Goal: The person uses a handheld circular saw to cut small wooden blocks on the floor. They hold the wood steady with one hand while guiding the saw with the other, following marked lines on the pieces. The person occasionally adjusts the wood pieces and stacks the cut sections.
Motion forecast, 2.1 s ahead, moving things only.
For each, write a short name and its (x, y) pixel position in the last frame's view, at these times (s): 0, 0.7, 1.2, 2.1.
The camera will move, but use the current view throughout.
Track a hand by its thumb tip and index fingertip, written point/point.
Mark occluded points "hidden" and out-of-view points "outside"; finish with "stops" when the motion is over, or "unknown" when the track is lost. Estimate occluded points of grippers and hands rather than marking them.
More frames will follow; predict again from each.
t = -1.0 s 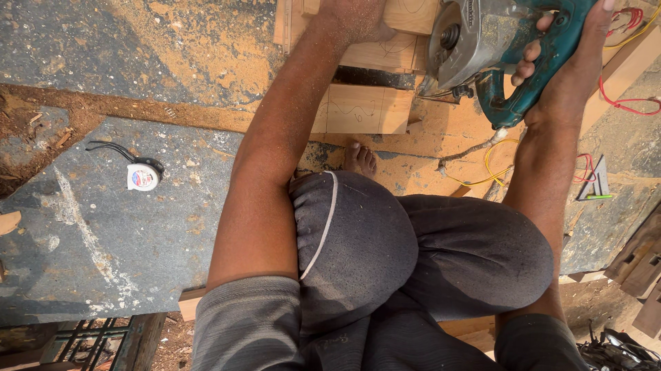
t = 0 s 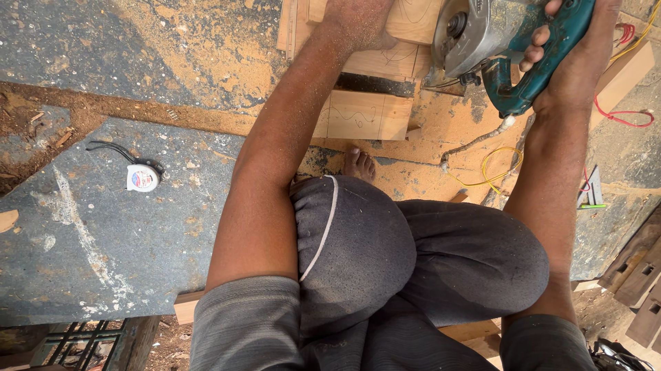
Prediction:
teal and silver circular saw: (504, 43) (512, 30) (512, 12) (580, 80)
marked wooden block with a dark knot: (390, 18) (391, 14) (392, 9) (405, 6)
left hand: (388, 46)/(384, 3) (389, 46)/outside (390, 46)/outside (388, 37)/outside
right hand: (614, 8)/(553, 30) outside/(567, 3) outside outside/(625, 87)

